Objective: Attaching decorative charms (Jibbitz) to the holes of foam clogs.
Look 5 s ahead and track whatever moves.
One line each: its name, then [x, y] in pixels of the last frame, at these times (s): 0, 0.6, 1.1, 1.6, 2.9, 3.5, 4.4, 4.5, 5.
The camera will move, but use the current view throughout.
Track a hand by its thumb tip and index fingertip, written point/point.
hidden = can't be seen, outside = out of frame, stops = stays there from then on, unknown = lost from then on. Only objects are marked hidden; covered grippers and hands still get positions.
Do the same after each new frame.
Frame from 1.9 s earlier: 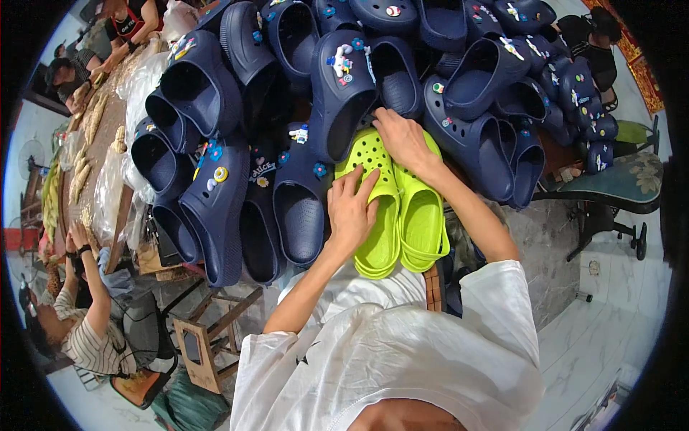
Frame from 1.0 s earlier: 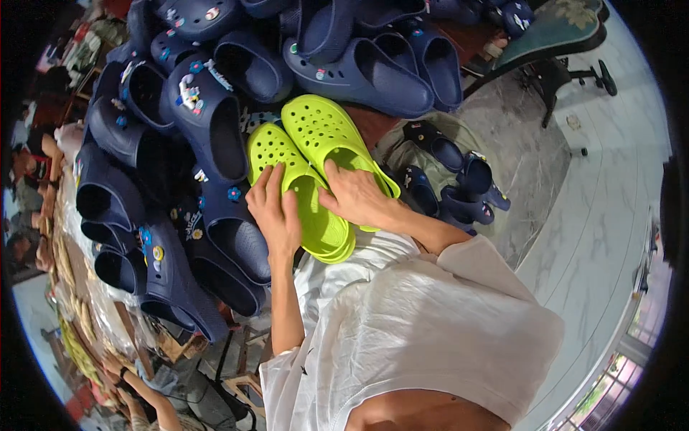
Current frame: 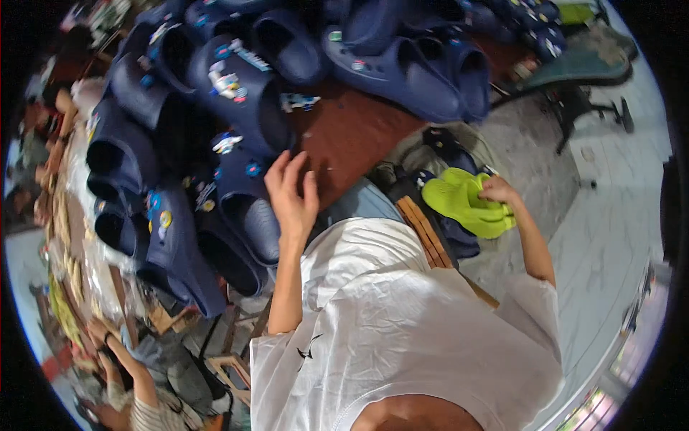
pair of lime green clogs: [468, 201] [431, 170] [421, 186] stops
navy clog with Alice lettering charm: [241, 95] [241, 95] [241, 95] [241, 95] [315, 188] [317, 196] [305, 173] [310, 172] [313, 175]
bunch of small blue and white charms: [299, 102] [299, 102] [299, 102] [299, 102] [264, 104] [309, 100] [297, 112] stops
left hand: [308, 174]/[302, 156] [268, 199]/[260, 183] [264, 198]/[255, 183] [277, 145]/[256, 122] [321, 222]/[287, 198] [327, 230]/[290, 206] [302, 187]/[281, 158] [298, 173]/[285, 147] [298, 147]/[289, 127]
right hand: [479, 194]/[486, 196] [429, 179]/[429, 176] [348, 116]/[340, 105] [400, 148]/[391, 143] [285, 110]/[277, 99] [284, 118]/[278, 108] [326, 142]/[328, 134] [316, 138]/[325, 129] [312, 135]/[321, 121]

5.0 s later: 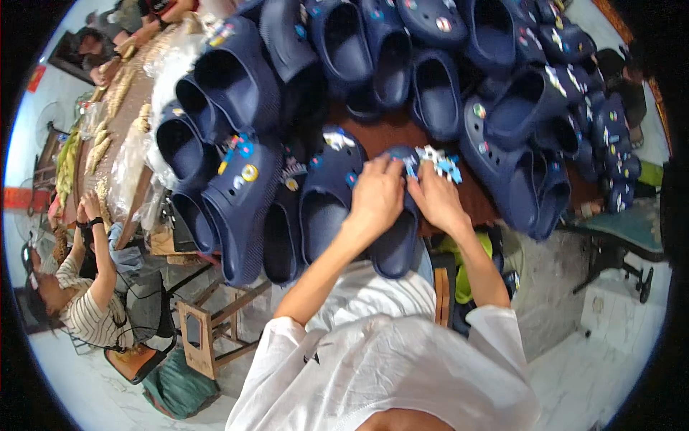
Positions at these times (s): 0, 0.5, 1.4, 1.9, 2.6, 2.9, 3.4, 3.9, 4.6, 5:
left hand: [397, 183]/[399, 162] [408, 178]/[417, 161] [406, 161]/[403, 147] [394, 164]/[389, 154] [404, 161]/[394, 156] [398, 160]/[394, 154] [413, 155]/[403, 155] [397, 166]/[386, 161] [393, 165]/[380, 162] [384, 162]/[379, 164]
right hand: [411, 180]/[424, 172] [415, 183]/[422, 171] [413, 169]/[413, 153] [405, 164]/[412, 155] [419, 152]/[422, 151] [421, 151]/[422, 149] [410, 161]/[406, 143] [430, 158]/[436, 148] [408, 158]/[414, 145] [409, 162]/[415, 149]

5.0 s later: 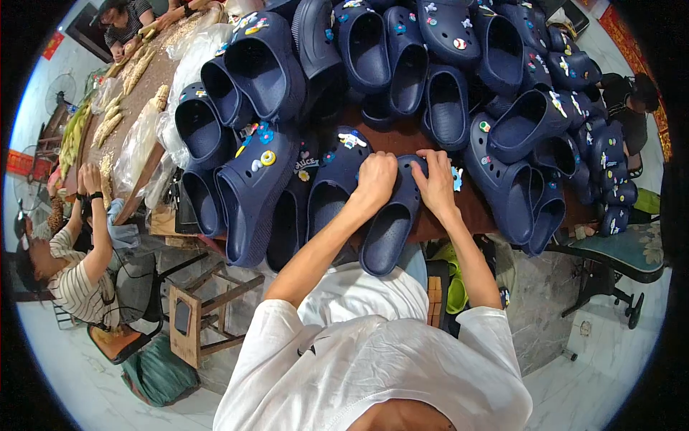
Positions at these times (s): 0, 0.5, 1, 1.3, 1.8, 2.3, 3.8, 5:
navy clog with Alice lettering charm: [393, 215] [391, 217] [393, 214] [390, 219] [392, 217] [392, 216] [395, 216] [397, 190]
left hand: [390, 164]/[385, 165] [410, 157]/[406, 154] [387, 189]/[379, 165] [391, 208]/[380, 189] [386, 213]/[379, 195] [388, 213]/[376, 196] [389, 210]/[385, 193] [430, 205]/[438, 189]
right hand: [414, 166]/[421, 154] [409, 168]/[411, 150] [431, 163]/[429, 151] [397, 177]/[380, 170] [382, 185]/[377, 182] [382, 185]/[376, 179] [403, 210]/[405, 197] [436, 196]/[430, 186]

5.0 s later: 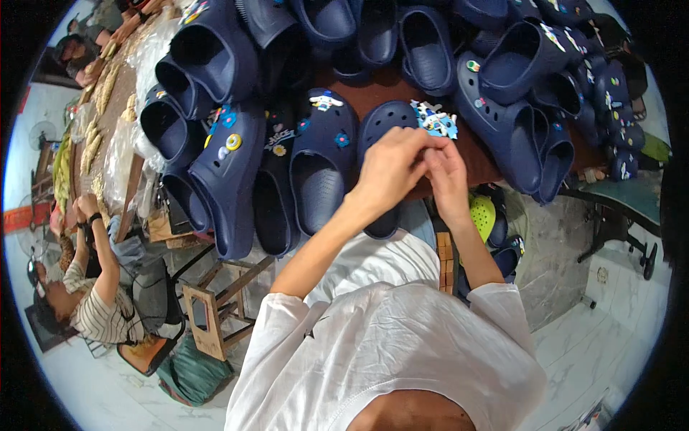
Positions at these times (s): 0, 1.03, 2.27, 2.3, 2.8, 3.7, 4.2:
navy clog with Alice lettering charm: [383, 151] [384, 170] [322, 157] stops
navy clog with white puppy and blue flower charms: [322, 159] [318, 155] [382, 169] [381, 167] [379, 151] outside outside
left hand: [424, 162]/[430, 143] [337, 150]/[329, 141] [404, 175]/[391, 163] [404, 172]/[392, 162] [390, 153]/[392, 149] [276, 202]/[279, 189] [234, 214]/[230, 201]
right hand: [429, 151]/[421, 141] [397, 189]/[417, 156] [422, 140]/[418, 132] [420, 140]/[418, 130] [405, 198]/[422, 170] outside/[383, 3] [393, 3]/[378, 10]

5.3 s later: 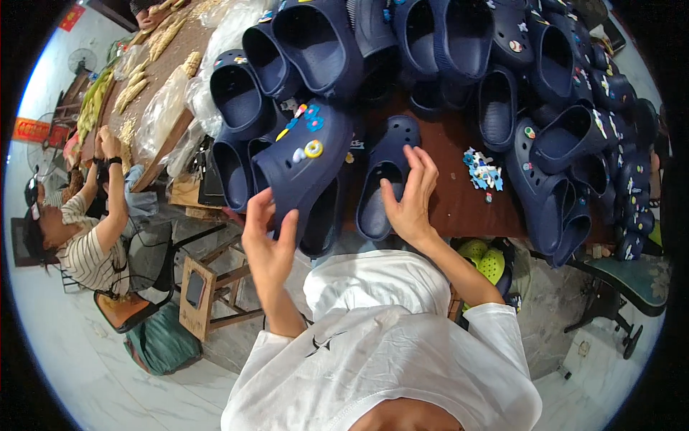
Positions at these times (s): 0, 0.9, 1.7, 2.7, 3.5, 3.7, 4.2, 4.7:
navy clog with yellow ring and heart charms: [301, 164] [437, 211] [433, 208] stops
left hand: [297, 213]/[276, 191] [439, 254]/[437, 233] [444, 191]/[444, 177] [438, 154]/[440, 142] [442, 157]/[439, 141] [444, 153]/[439, 142] [441, 149]/[440, 136] [439, 149]/[442, 136]
right hand: [387, 180]/[403, 150] [487, 180]/[477, 170] [464, 167]/[466, 152] [446, 160]/[453, 151] [454, 159]/[462, 152] [458, 160]/[464, 155] [451, 166]/[461, 157] [464, 164]/[466, 162]

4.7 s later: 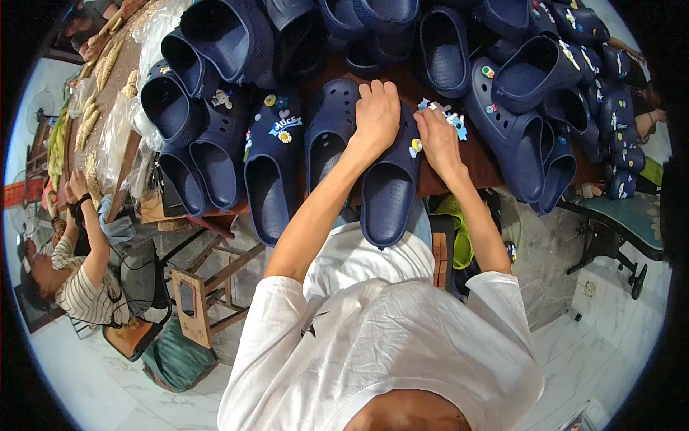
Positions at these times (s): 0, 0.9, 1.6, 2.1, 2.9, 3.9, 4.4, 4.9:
left hand: [386, 106]/[386, 92] [412, 106]/[409, 87] [393, 134]/[388, 114] [387, 125]/[380, 112] [379, 129]/[380, 123] [372, 128]/[383, 112] [390, 120]/[382, 111] [389, 108]/[389, 103]
right hand: [417, 117]/[419, 114] [412, 112]/[413, 99] [419, 156]/[414, 143] [414, 162]/[410, 144] [414, 144]/[416, 141] [416, 145]/[427, 141] stops

